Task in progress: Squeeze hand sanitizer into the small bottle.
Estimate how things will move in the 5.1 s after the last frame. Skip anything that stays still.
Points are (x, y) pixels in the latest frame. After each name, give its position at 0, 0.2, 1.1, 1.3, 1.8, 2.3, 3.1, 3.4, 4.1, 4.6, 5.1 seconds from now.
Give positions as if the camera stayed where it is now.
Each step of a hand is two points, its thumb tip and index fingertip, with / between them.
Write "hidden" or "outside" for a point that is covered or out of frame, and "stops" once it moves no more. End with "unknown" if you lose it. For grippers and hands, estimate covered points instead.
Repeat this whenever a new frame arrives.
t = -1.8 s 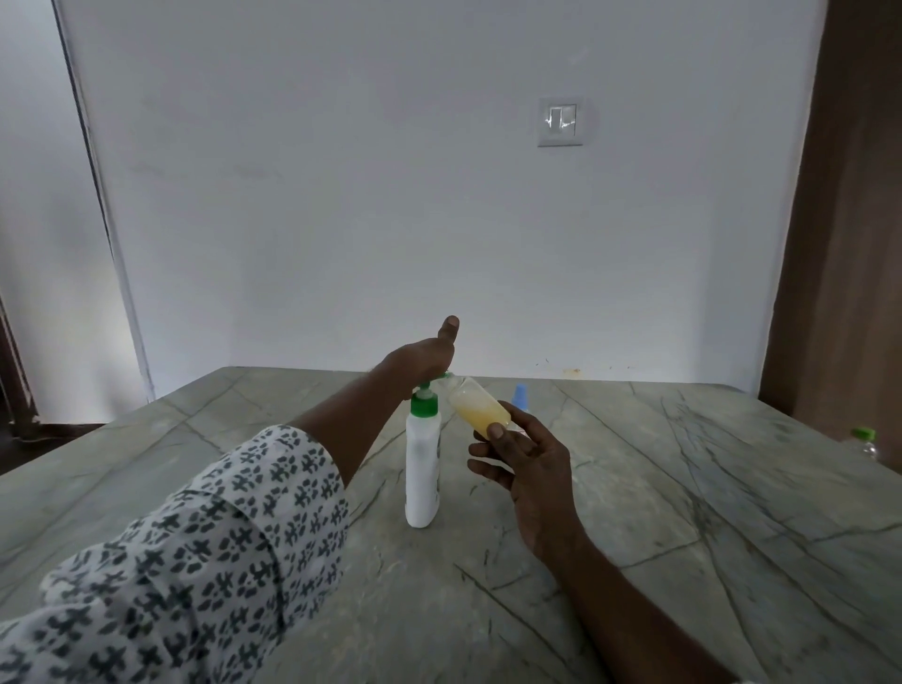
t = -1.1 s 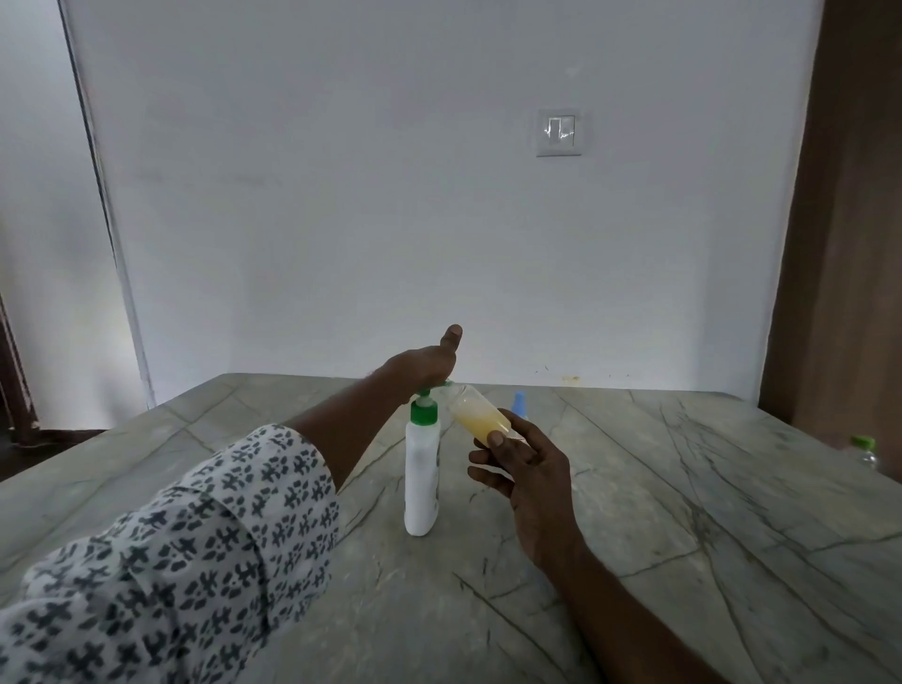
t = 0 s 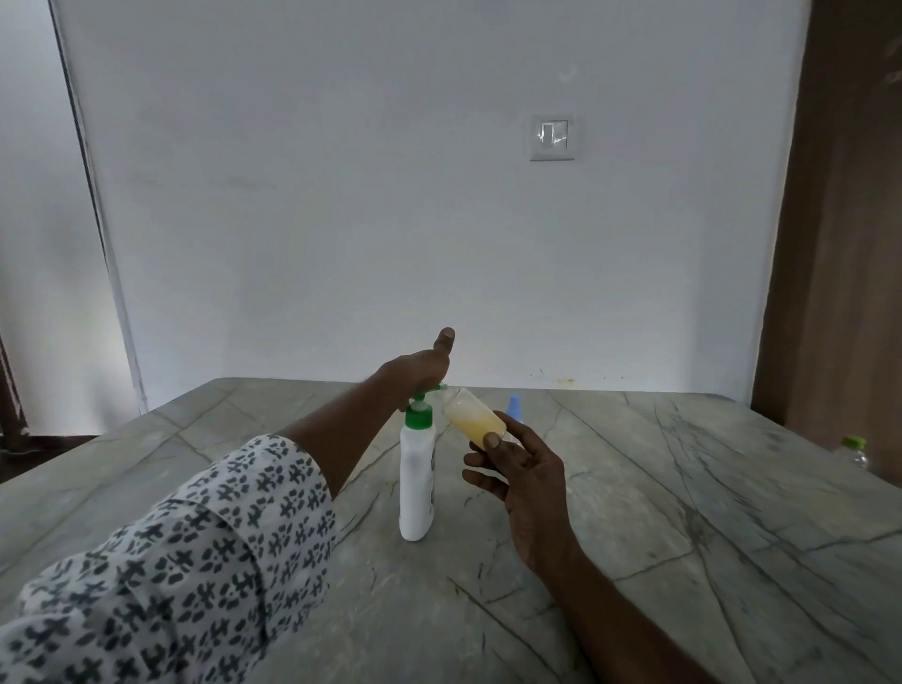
small clear plastic bottle: (475, 420) (474, 421) (475, 422) (474, 423) (477, 420) (475, 424) (473, 423) (473, 424) (458, 431) (477, 422) (473, 418)
right hand: (486, 437)/(496, 412) (488, 439)/(496, 414) (487, 439)/(495, 414) (486, 440)/(495, 416) (487, 438)/(496, 413) (488, 440)/(496, 416) (485, 441)/(494, 415) (485, 440)/(494, 416) (477, 448)/(457, 451) (496, 433)/(500, 413) (494, 435)/(495, 415)

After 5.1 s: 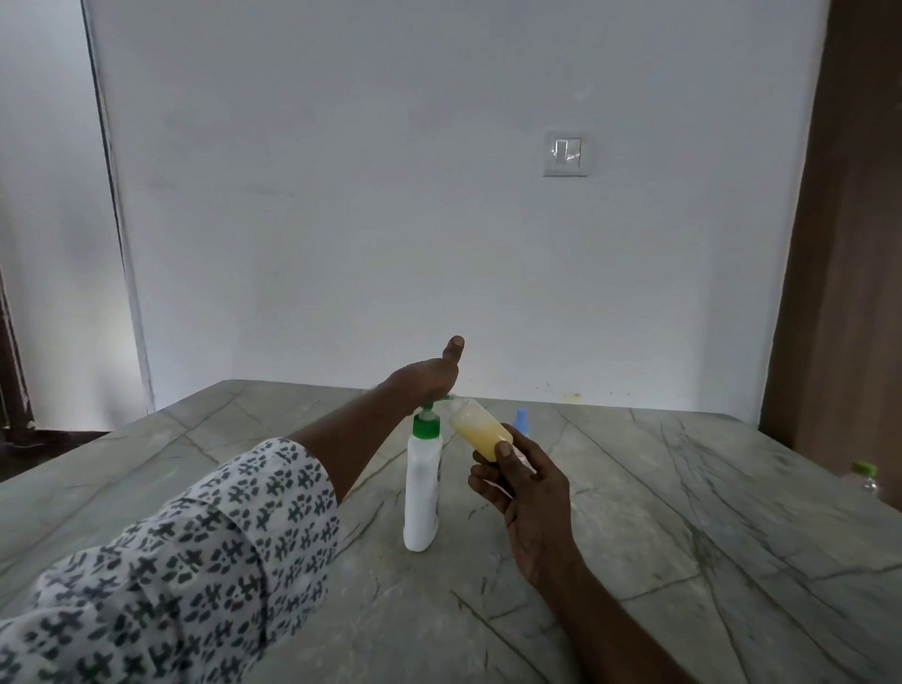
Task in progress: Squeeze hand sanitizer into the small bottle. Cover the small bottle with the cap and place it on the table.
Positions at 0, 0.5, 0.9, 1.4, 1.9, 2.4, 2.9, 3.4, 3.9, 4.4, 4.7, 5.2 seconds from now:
small clear plastic bottle: (481, 430) (479, 437) (479, 432) (478, 437) (486, 433) (505, 428) (511, 486) (512, 516) stops
white spray cap with dip tube: hidden hidden hidden hidden hidden hidden hidden (510, 474) (526, 450) (540, 392) (527, 421) (520, 466)
left hand: (462, 339)/(432, 375) (458, 348)/(434, 382) (462, 338)/(434, 374) (459, 347)/(433, 381) (444, 328)/(416, 366) (496, 413)/(483, 433) (543, 500)/(516, 501) (540, 537)/(506, 531) stops
right hand: (501, 448)/(503, 427) (499, 452)/(502, 433) (497, 451)/(497, 431) (496, 454)/(500, 433) (502, 456)/(499, 443) (517, 451)/(494, 448) (534, 515)/(525, 499) (518, 474)/(519, 464) (532, 459)/(525, 438) (543, 412)/(532, 394) (530, 440)/(522, 422) (523, 482)/(513, 461)

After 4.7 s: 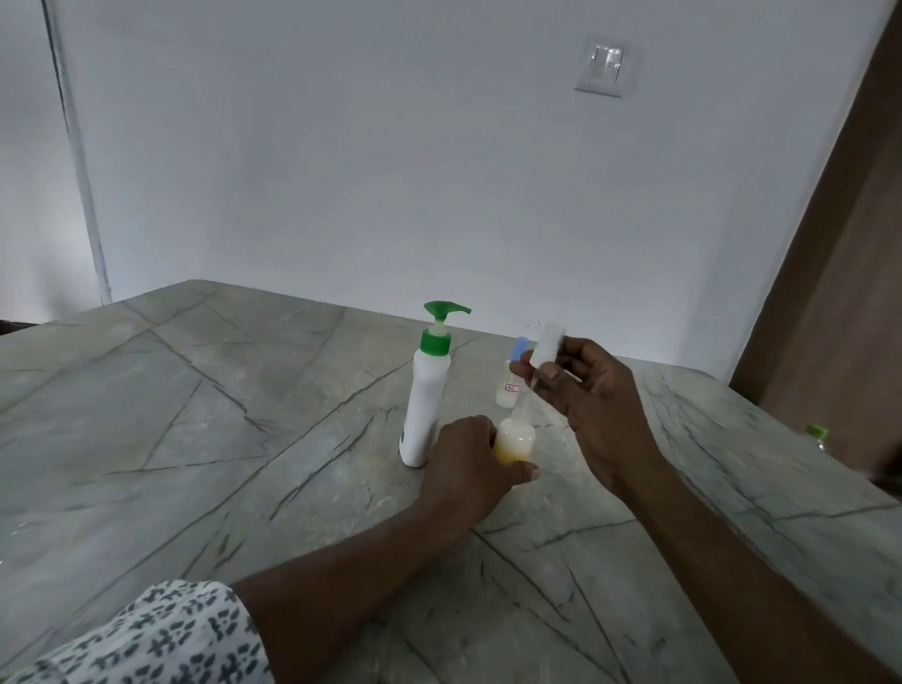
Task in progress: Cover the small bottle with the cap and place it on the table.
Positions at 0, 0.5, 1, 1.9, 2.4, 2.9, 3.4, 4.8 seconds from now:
small clear plastic bottle: (514, 441) (514, 442) (513, 442) (512, 442) (513, 442) (512, 443) (513, 443) (582, 384)
white spray cap with dip tube: (545, 347) (530, 393) (524, 397) (525, 397) (525, 398) (525, 399) (525, 401) (596, 346)
left hand: (544, 464)/(502, 450) (542, 464)/(501, 454) (540, 465)/(502, 452) (540, 465)/(501, 453) (542, 466)/(501, 452) (541, 466)/(500, 452) (541, 468)/(500, 452) (513, 454)/(511, 427)
right hand: (546, 366)/(540, 348) (530, 409)/(523, 386) (518, 412)/(520, 405) (513, 409)/(525, 417) (527, 416)/(522, 391) (515, 414)/(528, 408) (525, 417)/(521, 388) (584, 358)/(584, 355)

